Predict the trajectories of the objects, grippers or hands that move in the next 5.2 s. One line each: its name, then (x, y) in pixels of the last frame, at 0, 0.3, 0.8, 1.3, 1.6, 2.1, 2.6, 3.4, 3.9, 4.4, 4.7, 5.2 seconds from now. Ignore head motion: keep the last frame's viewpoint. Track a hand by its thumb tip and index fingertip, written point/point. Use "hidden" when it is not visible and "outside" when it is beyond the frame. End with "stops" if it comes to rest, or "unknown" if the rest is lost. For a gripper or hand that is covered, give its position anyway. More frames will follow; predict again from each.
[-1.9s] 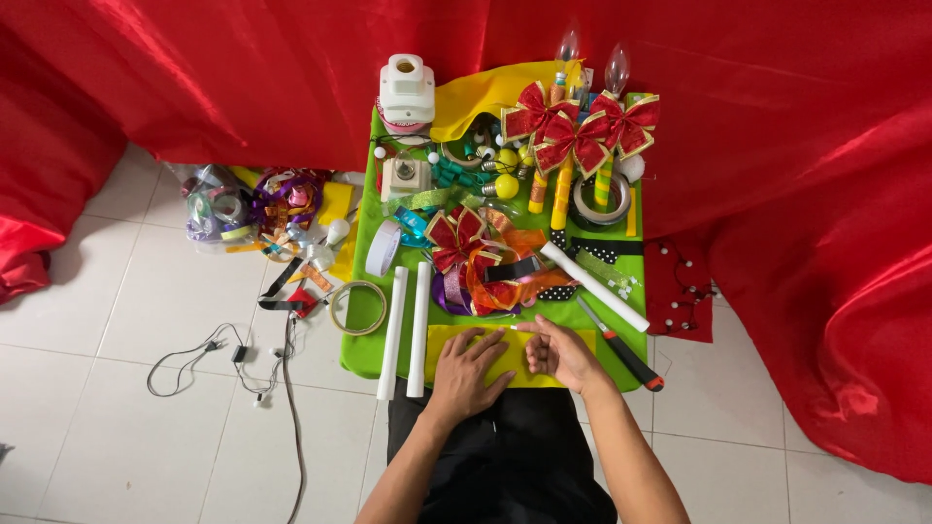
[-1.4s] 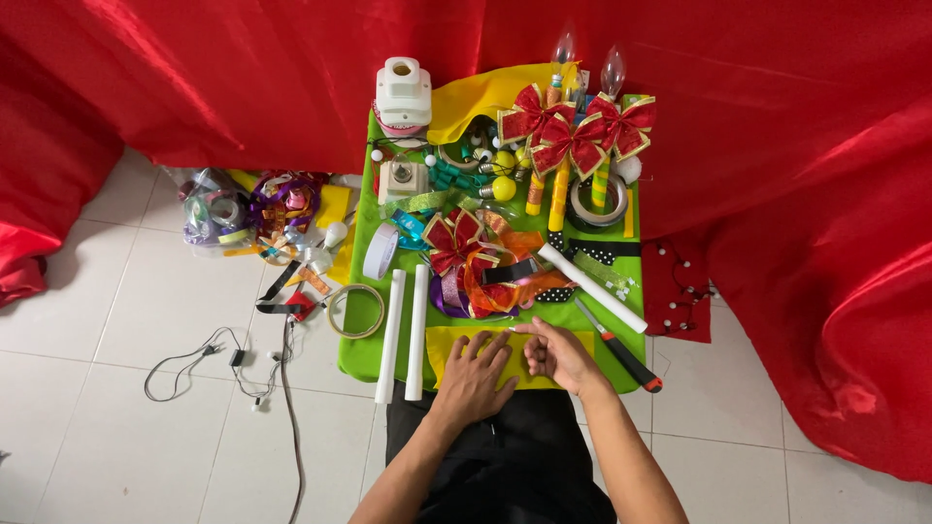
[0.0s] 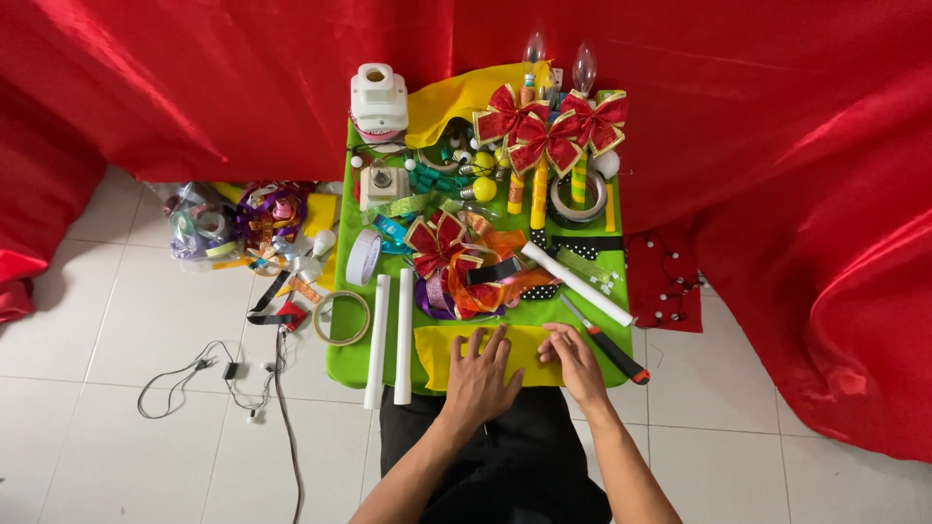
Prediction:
left hand: (521, 370)/(505, 345) (518, 369)/(501, 342) (507, 359)/(495, 339) (461, 364)/(454, 351) (377, 339)/(370, 338) (364, 330)/(362, 332) (361, 267)/(354, 250) (369, 268)/(363, 241) (374, 269)/(368, 244) (376, 265)/(372, 252) (367, 264)/(371, 260) (369, 262)/(373, 261)

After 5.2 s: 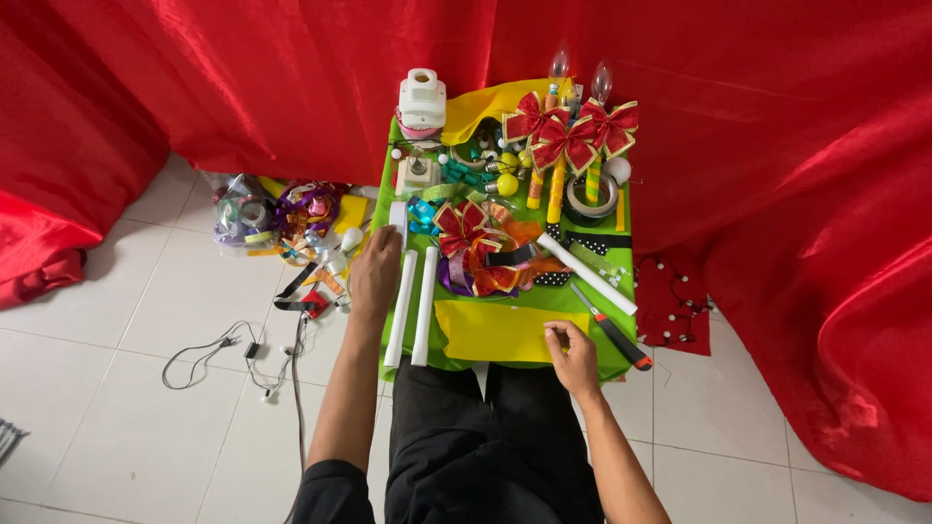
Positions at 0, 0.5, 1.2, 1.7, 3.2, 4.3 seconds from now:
left hand: (396, 239)/(399, 239) (400, 245)/(400, 239) (396, 226)/(404, 212) (395, 226)/(395, 231) (394, 229)/(396, 227) (389, 233)/(392, 233)

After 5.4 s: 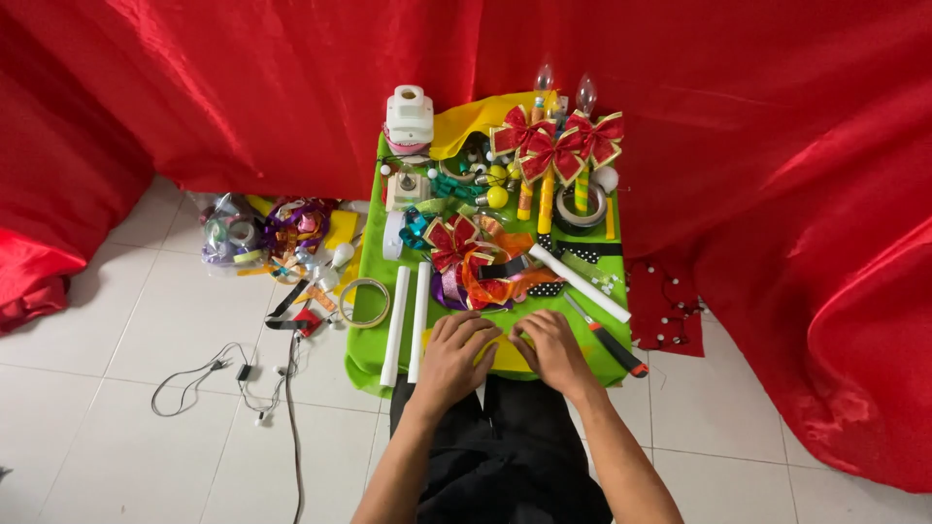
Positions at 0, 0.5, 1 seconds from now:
small yellow felt rectangle: (502, 352) (519, 378) (518, 380)
left hand: (496, 341)/(499, 334) (527, 366)/(517, 368) (520, 373)/(514, 371)
right hand: (510, 337)/(513, 337) (534, 375)/(537, 366) (532, 380)/(541, 355)

